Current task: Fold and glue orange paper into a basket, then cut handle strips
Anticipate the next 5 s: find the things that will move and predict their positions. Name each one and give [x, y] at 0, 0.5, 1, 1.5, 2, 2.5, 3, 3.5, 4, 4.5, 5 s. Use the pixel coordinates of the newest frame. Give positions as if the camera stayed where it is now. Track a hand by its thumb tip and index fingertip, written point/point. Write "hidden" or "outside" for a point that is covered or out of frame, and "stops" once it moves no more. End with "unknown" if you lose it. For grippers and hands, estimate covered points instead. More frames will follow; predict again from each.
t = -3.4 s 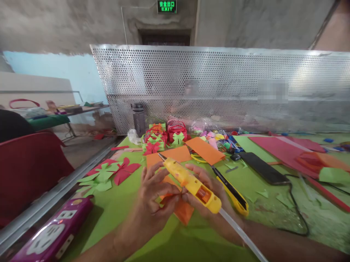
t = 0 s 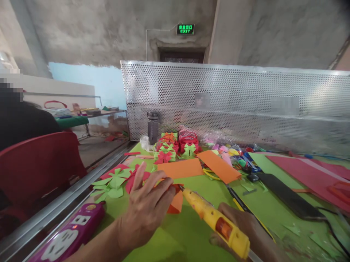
yellow hot glue gun: [215, 221] [216, 219] [241, 201] [238, 200] [231, 203] [236, 213] [232, 216] [231, 211] [232, 216] [237, 178] [238, 184]
folded orange paper basket: [173, 199] [173, 201] [175, 205] [192, 223] [195, 226] [199, 229] [198, 230] [196, 227] [199, 230] [195, 212] [198, 221]
left hand: [171, 195]/[178, 191] [171, 195]/[178, 191] [176, 188]/[178, 195] [188, 203]/[187, 209] [199, 210]/[196, 209] [198, 209]/[202, 220] [197, 211]/[200, 221] [191, 206]/[195, 218] [192, 209]/[197, 220] [170, 173]/[178, 171] [187, 191]/[188, 187]
right hand: [210, 226]/[226, 232] [208, 229]/[225, 231] [216, 211]/[220, 206] [204, 208]/[207, 198] [202, 212]/[206, 187] [204, 214]/[206, 208] [202, 215]/[206, 189] [205, 214]/[206, 192] [203, 215]/[206, 194] [211, 193]/[215, 191] [214, 192]/[216, 183]

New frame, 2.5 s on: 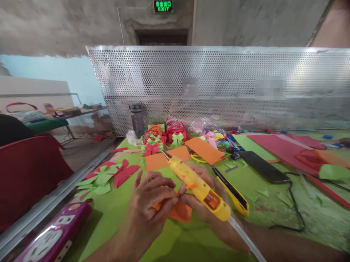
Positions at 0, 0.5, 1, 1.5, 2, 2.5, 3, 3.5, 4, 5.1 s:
yellow hot glue gun: [199, 188] [198, 191] [197, 187] [196, 191] [208, 158] [209, 163] [207, 158] [232, 153] [238, 173] [240, 174]
folded orange paper basket: [177, 207] [177, 209] [176, 206] [178, 209] [177, 195] [180, 201] [174, 201] [164, 192] [165, 197] [176, 207]
left hand: [177, 191]/[181, 200] [176, 193]/[179, 201] [171, 190]/[175, 199] [172, 192]/[177, 200] [150, 163]/[160, 160] [168, 177]/[171, 174] [164, 176]/[160, 180] [160, 172]/[156, 172] [163, 172]/[160, 175] [168, 183]/[173, 177]
right hand: [182, 194]/[184, 188] [182, 196]/[184, 172] [184, 194]/[185, 175] [182, 195]/[184, 176] [191, 175]/[195, 173] [194, 174]/[197, 166] [194, 172]/[197, 164] [231, 161]/[231, 159] [260, 178]/[242, 166] [184, 181]/[188, 187]

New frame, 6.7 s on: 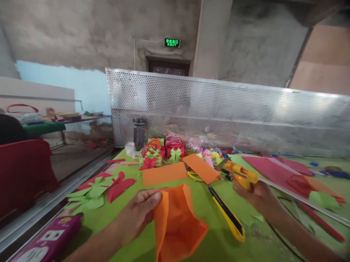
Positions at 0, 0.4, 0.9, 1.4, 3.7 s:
yellow hot glue gun: [241, 175] [215, 192] [204, 190] [199, 202] [205, 183]
folded orange paper basket: [178, 224] [170, 209] [164, 221] [166, 223] [153, 180]
thin metal cutter blade: hidden [197, 181] [187, 205] [175, 234] [175, 234]
left hand: [167, 194]/[173, 195] [157, 182]/[164, 183] [157, 193]/[166, 197] [156, 195]/[164, 202] [134, 168]/[142, 163]
right hand: [234, 186]/[232, 179] [206, 208]/[199, 194] [202, 197]/[200, 192] [202, 200]/[198, 197] [201, 198]/[200, 195]

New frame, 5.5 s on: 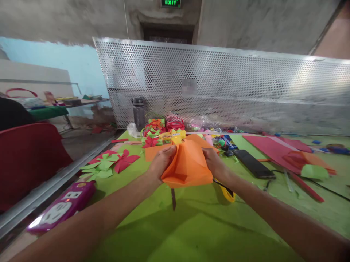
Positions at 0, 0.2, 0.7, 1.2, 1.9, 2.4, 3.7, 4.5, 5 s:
folded orange paper basket: [188, 164] [187, 165] [187, 160] [186, 156] [185, 157] [187, 157] [185, 159] [183, 160] [182, 161]
thin metal cutter blade: [173, 198] [173, 198] [173, 198] [170, 201] [168, 191] [175, 200] hidden [208, 175] [222, 149]
left hand: [181, 147]/[182, 149] [180, 147]/[181, 148] [180, 145]/[182, 146] [178, 141]/[179, 141] stops
right hand: [190, 158]/[191, 161] [208, 184]/[213, 193] [169, 209]/[172, 193] [177, 197]/[173, 195] [175, 198]/[177, 196] [186, 200]/[185, 200] [186, 202]/[181, 203] [215, 192]/[208, 197] [227, 153]/[223, 153]

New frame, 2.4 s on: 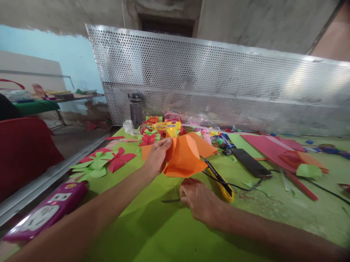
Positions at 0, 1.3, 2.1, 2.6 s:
thin metal cutter blade: [172, 201] hidden [207, 174] [222, 147]
right hand: [183, 200]/[182, 201] [183, 203]/[177, 204] [212, 192]/[206, 197] [225, 152]/[221, 152]

